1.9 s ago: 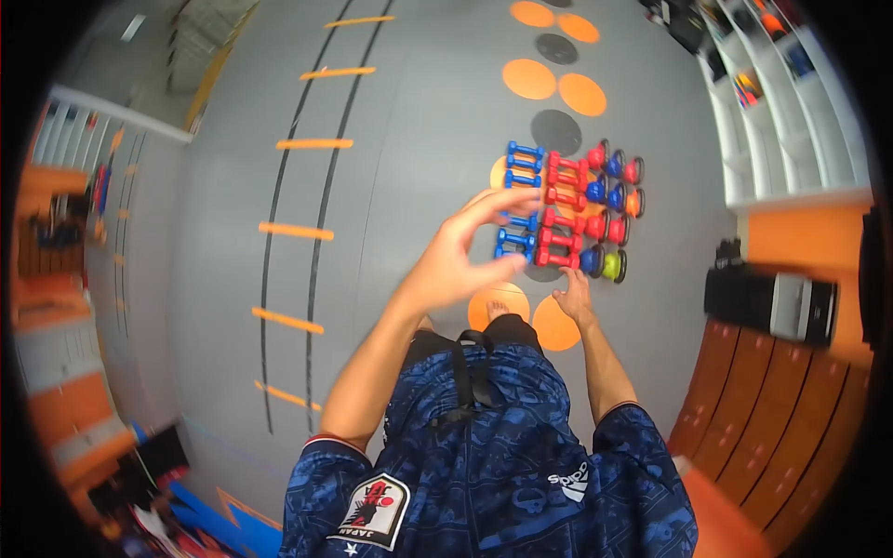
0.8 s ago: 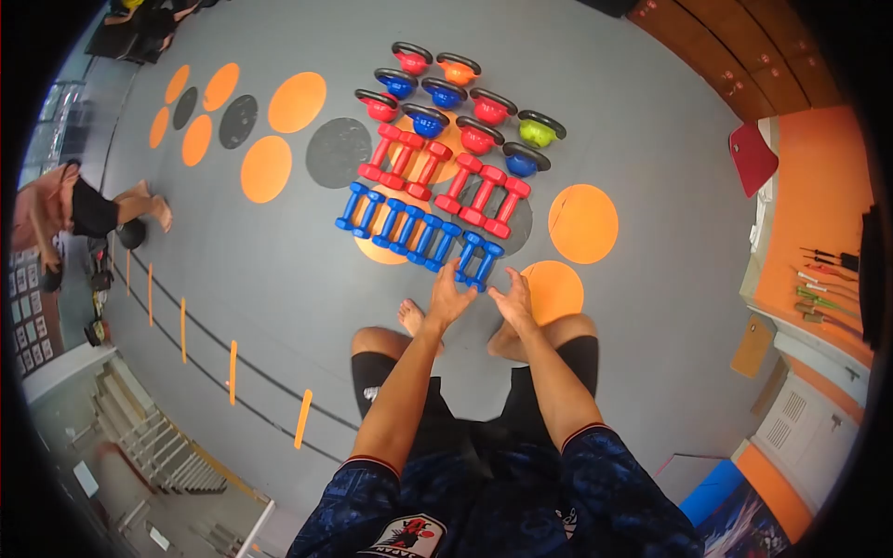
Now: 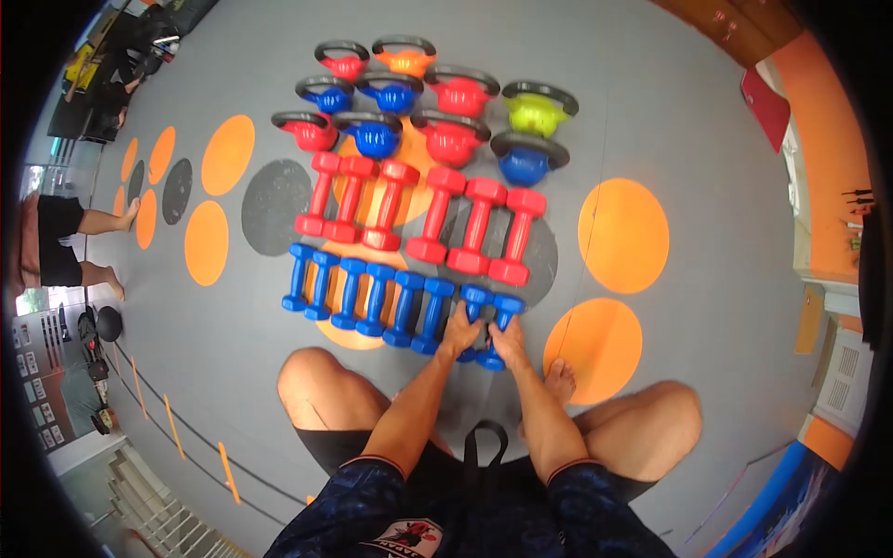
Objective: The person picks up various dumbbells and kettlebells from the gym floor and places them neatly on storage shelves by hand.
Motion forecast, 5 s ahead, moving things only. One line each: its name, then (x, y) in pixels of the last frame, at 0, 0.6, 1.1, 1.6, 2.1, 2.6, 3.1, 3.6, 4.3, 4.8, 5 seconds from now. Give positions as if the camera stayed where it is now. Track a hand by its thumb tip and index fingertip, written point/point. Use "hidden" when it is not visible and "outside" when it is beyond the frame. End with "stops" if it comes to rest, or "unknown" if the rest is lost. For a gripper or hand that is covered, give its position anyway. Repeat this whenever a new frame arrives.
blue dumbbell: (469, 322) (464, 382) hidden hidden hidden hidden hidden hidden hidden hidden hidden
blue dumbbell: (500, 331) (511, 383) hidden hidden hidden hidden hidden hidden hidden hidden hidden
left hand: (482, 320)/(468, 304) (482, 376)/(475, 361) unknown
right hand: (490, 322)/(503, 316) (493, 375)/(503, 365) unknown

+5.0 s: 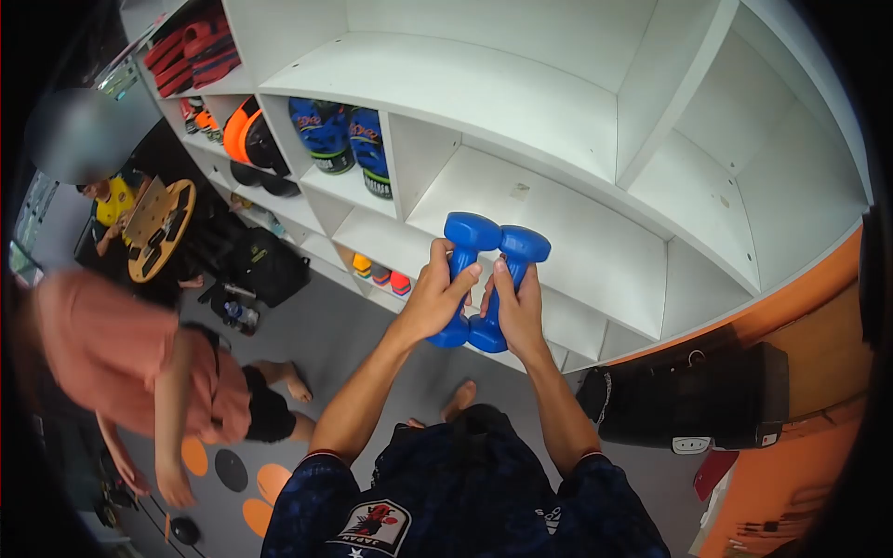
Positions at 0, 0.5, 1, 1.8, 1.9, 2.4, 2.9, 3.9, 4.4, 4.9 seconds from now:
blue dumbbell: (462, 276) (456, 194) (450, 203) (448, 193) stops
blue dumbbell: (509, 285) (487, 205) (475, 212) (476, 210) (473, 208) (471, 205) (473, 194) stops
left hand: (480, 266)/(462, 251) (472, 176)/(469, 181) (470, 161)/(467, 158) (458, 188)/(457, 176) (457, 190)/(458, 176) (456, 187)/(460, 174) (480, 194)/(488, 187) (537, 516)/(541, 517) outside outside
right hand: (499, 263)/(501, 258) (483, 184)/(484, 188) (475, 175)/(480, 177) (477, 182)/(488, 186) (475, 183)/(485, 187) (476, 181)/(478, 186) (484, 213)/(498, 206) (504, 550)/(517, 553) outside outside

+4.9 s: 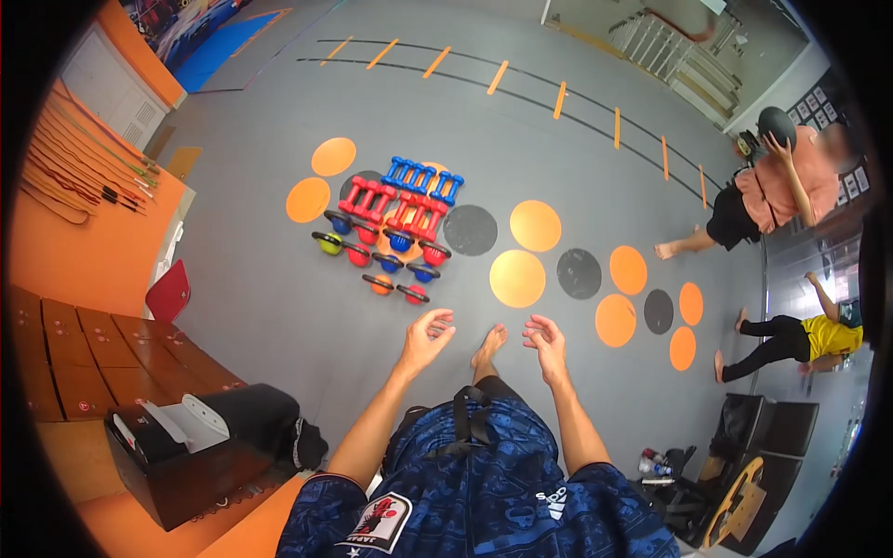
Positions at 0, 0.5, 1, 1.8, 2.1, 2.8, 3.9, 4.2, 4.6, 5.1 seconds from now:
blue dumbbell: (453, 190) (453, 190) (453, 190) (453, 190) (453, 190) (453, 190) (453, 192) (461, 178) (477, 135) (512, 105)
blue dumbbell: (440, 186) (440, 186) (440, 186) (440, 186) (440, 186) (440, 186) (440, 187) (449, 173) (462, 128) (491, 92)
left hand: (452, 330)/(449, 312) (507, 223)/(500, 210) (479, 132)/(469, 130) (480, 109)/(470, 115) (477, 117)/(471, 126) (473, 134)/(478, 149) (447, 192)/(453, 197) (454, 177)/(460, 182) (471, 134)/(474, 143) (505, 103)/(511, 119)
right hand: (531, 331)/(533, 316) (556, 216)/(554, 206) (516, 125)/(512, 119) (485, 80)/(474, 79) (472, 84)/(461, 86) (440, 114)/(426, 119) (442, 190)/(435, 191) (451, 177)/(444, 178) (466, 133)/(459, 137) (498, 99)/(489, 105)

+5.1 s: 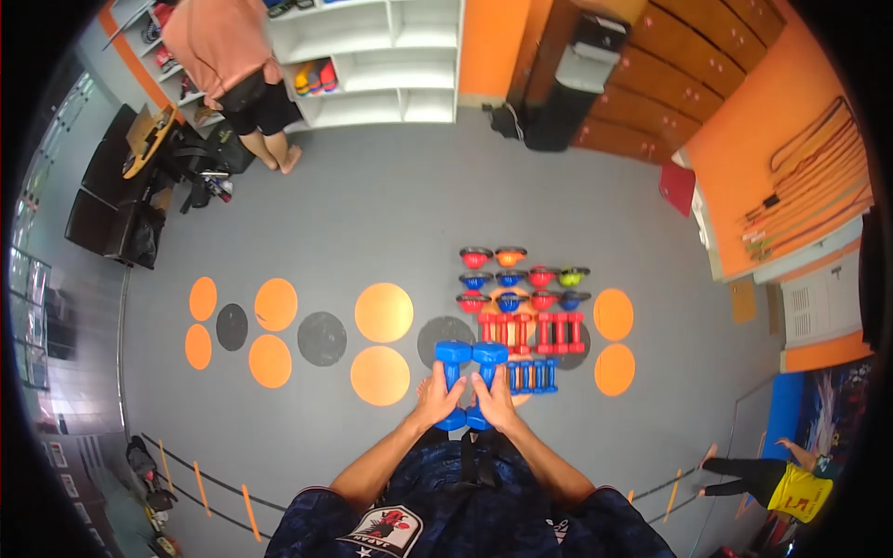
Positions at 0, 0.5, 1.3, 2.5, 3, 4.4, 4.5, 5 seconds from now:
blue dumbbell: (452, 384) (394, 296) (334, 84) outside outside (365, 0) stops
blue dumbbell: (487, 385) (436, 293) (361, 69) outside outside outside stops
left hand: (463, 380)/(448, 366) (407, 289)/(395, 264) (343, 77)/(334, 73) outside outside outside outside outside
right hand: (474, 377)/(483, 368) (422, 288)/(434, 270) (352, 73)/(359, 65) outside outside outside outside outside

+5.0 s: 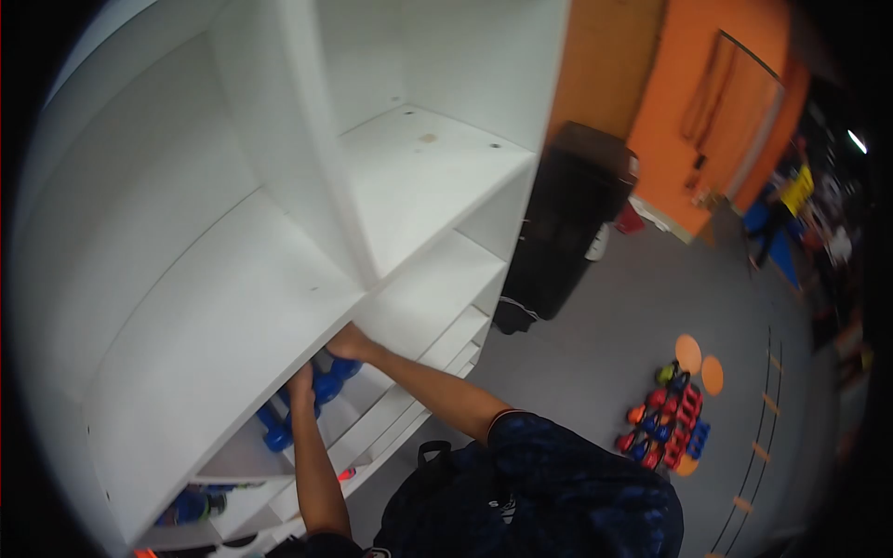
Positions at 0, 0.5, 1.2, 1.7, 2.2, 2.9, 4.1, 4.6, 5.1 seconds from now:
blue dumbbell: (321, 382) (307, 382) (309, 367) stops
blue dumbbell: (342, 363) (336, 357) (328, 339) stops
left hand: (310, 347)/(290, 340) (346, 352)/(333, 339) (470, 431)/(470, 422) (623, 484)/(628, 478) (685, 471)/(688, 466) (719, 498)/(720, 494) (759, 470)/(757, 469) (758, 473)/(756, 472) (751, 469)/(748, 470)
right hand: (315, 336)/(319, 325) (416, 413)/(407, 390) (592, 502)/(587, 487) (644, 542)/(642, 533) (678, 532)/(676, 526) (720, 542)/(718, 537) (769, 480)/(766, 477) (768, 472)/(766, 469) (760, 467)/(757, 466)

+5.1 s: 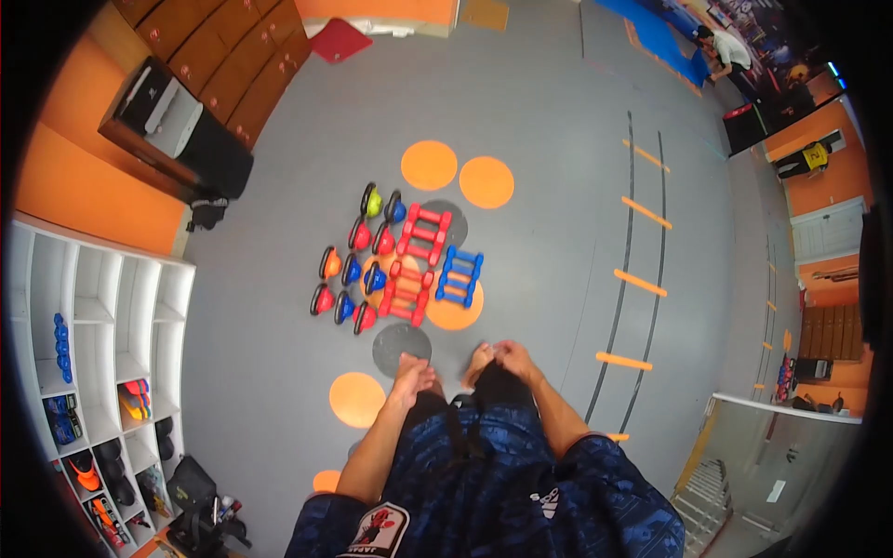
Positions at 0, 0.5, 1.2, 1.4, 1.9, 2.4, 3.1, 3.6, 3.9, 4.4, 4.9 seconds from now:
blue dumbbell: (455, 297) (455, 297) (455, 297) (454, 297) (453, 299) (462, 316) (468, 343) (394, 421) (332, 472) (210, 473) (138, 430)
blue dumbbell: (458, 283) (458, 283) (458, 283) (458, 282) (457, 284) (468, 299) (486, 321) (411, 378) (343, 421) (215, 434) (136, 403)
left hand: (425, 363)/(426, 362) (433, 332)/(434, 332) (450, 291)/(449, 293) (453, 286)/(450, 288) (454, 292)/(454, 290) (464, 310)/(463, 309) (472, 336)/(468, 333) (396, 409)/(378, 399) (327, 458)/(314, 447) (203, 461)/(201, 452) (134, 421)/(136, 417)
right hand: (497, 353)/(494, 347) (511, 299)/(506, 295) (453, 285)/(452, 277) (450, 285)/(449, 278) (452, 292)/(454, 287) (461, 302)/(465, 299) (469, 321)/(480, 325) (393, 391)/(402, 391) (327, 430)/(338, 432) (201, 440)/(216, 440) (127, 407)/(137, 408)

